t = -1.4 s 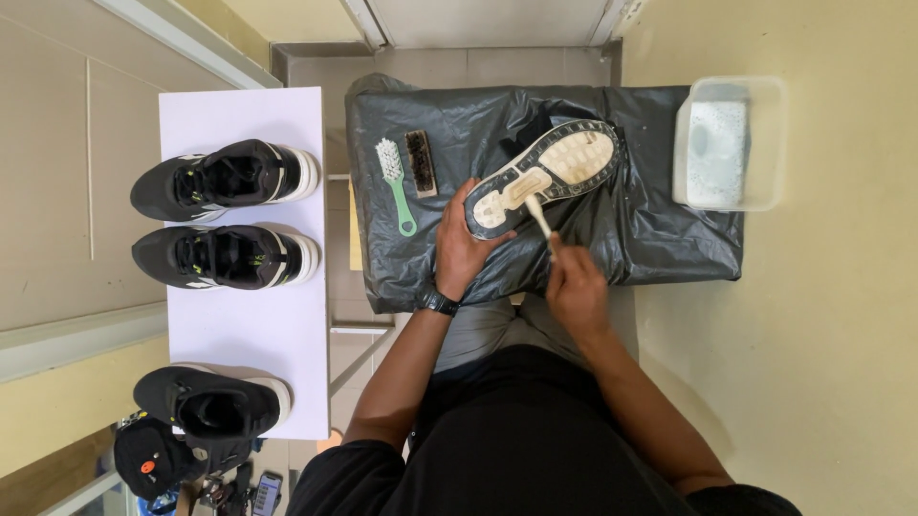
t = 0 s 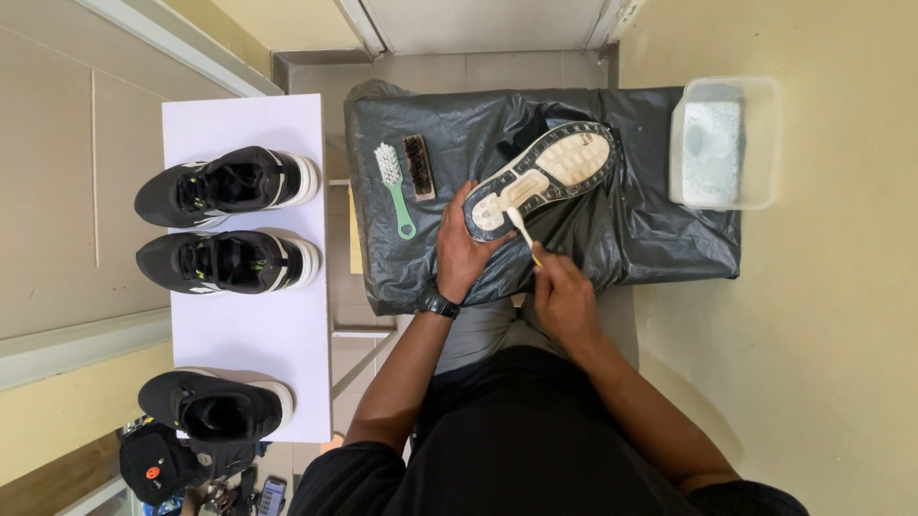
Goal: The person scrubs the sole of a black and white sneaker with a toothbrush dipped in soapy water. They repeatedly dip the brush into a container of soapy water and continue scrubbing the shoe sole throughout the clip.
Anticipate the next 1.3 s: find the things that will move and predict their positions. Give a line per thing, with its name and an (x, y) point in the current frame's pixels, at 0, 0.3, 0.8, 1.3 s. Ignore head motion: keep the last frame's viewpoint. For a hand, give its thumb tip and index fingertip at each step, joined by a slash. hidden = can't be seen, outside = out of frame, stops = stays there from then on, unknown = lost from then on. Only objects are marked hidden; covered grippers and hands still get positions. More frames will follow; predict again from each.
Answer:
white and yellow toothbrush: (526, 236) (508, 250) (558, 217) (549, 221)
right hand: (538, 266)/(531, 247) (522, 277)/(515, 260) (569, 248)/(566, 230) (559, 250)/(553, 232)

